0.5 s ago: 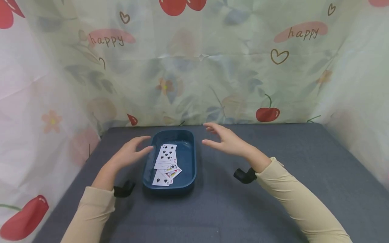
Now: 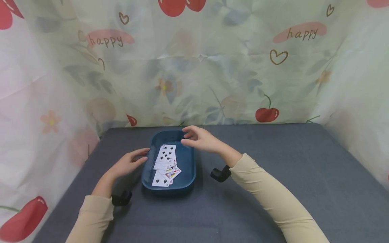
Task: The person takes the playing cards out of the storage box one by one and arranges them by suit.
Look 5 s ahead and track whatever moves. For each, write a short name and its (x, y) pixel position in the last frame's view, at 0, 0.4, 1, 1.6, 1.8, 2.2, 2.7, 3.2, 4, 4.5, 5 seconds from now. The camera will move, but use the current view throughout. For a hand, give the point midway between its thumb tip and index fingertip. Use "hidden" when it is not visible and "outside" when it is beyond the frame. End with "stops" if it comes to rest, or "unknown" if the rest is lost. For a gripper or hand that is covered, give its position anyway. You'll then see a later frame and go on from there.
seven of spades playing card: (167, 153) (167, 153) (167, 153) (167, 153) (166, 153) (166, 154) (166, 152) (180, 138) (221, 138) stops
right hand: (182, 135) (172, 133) (168, 141) (170, 148) (170, 149) (169, 151) (170, 142) (183, 128) (222, 129) stops

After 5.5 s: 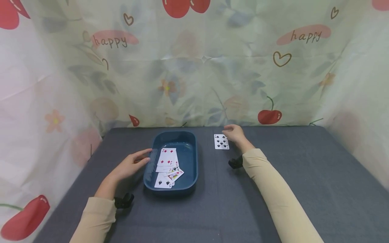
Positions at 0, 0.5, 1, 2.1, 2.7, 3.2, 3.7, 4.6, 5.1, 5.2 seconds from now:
four of diamonds playing card: (167, 157) (167, 157) (167, 157) (167, 157) (167, 157) (167, 157) (166, 156) (171, 140) (188, 135) (193, 135)
right hand: (222, 129) (205, 126) (185, 128) (167, 139) (169, 148) (169, 152) (170, 151) (176, 133) (192, 129) (197, 129)

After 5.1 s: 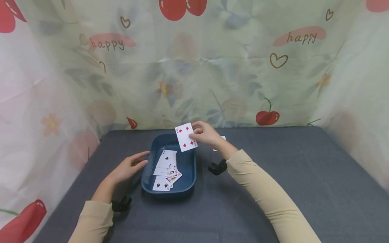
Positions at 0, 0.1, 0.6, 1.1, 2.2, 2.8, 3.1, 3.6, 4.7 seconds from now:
four of diamonds playing card: (186, 137) (191, 137) (219, 138) (238, 139) (239, 142) stops
right hand: (190, 131) (195, 131) (222, 134) (241, 135) (243, 139) (244, 138) (240, 135) (225, 135) (176, 137)

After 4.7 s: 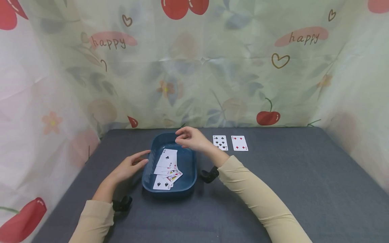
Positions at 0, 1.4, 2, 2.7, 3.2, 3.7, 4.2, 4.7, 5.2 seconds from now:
ace of clubs playing card: (167, 158) (167, 158) (167, 158) (165, 154) (171, 144) (192, 141) (214, 141) (236, 143) (254, 141)
right hand: (177, 137) (169, 148) (170, 154) (167, 146) (175, 135) (196, 132) (218, 134) (238, 135) (259, 137)

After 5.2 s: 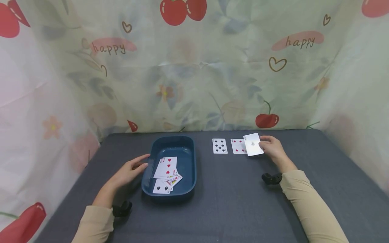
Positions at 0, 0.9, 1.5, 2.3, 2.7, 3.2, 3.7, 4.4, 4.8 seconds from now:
right hand: (258, 140) (260, 140) (262, 140) (233, 135) (208, 136) (183, 139) (169, 141) (164, 144) (167, 149)

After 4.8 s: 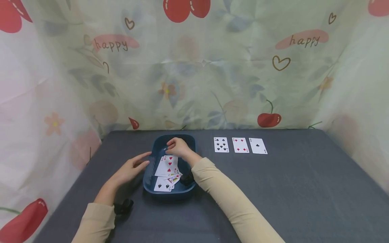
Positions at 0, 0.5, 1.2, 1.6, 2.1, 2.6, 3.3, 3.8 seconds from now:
three of hearts playing card: (170, 165) (169, 165) (170, 164) (168, 158) (173, 147) (191, 140) (211, 143) (236, 142)
right hand: (168, 148) (170, 156) (170, 158) (169, 152) (175, 143) (193, 137) (216, 137) (239, 137)

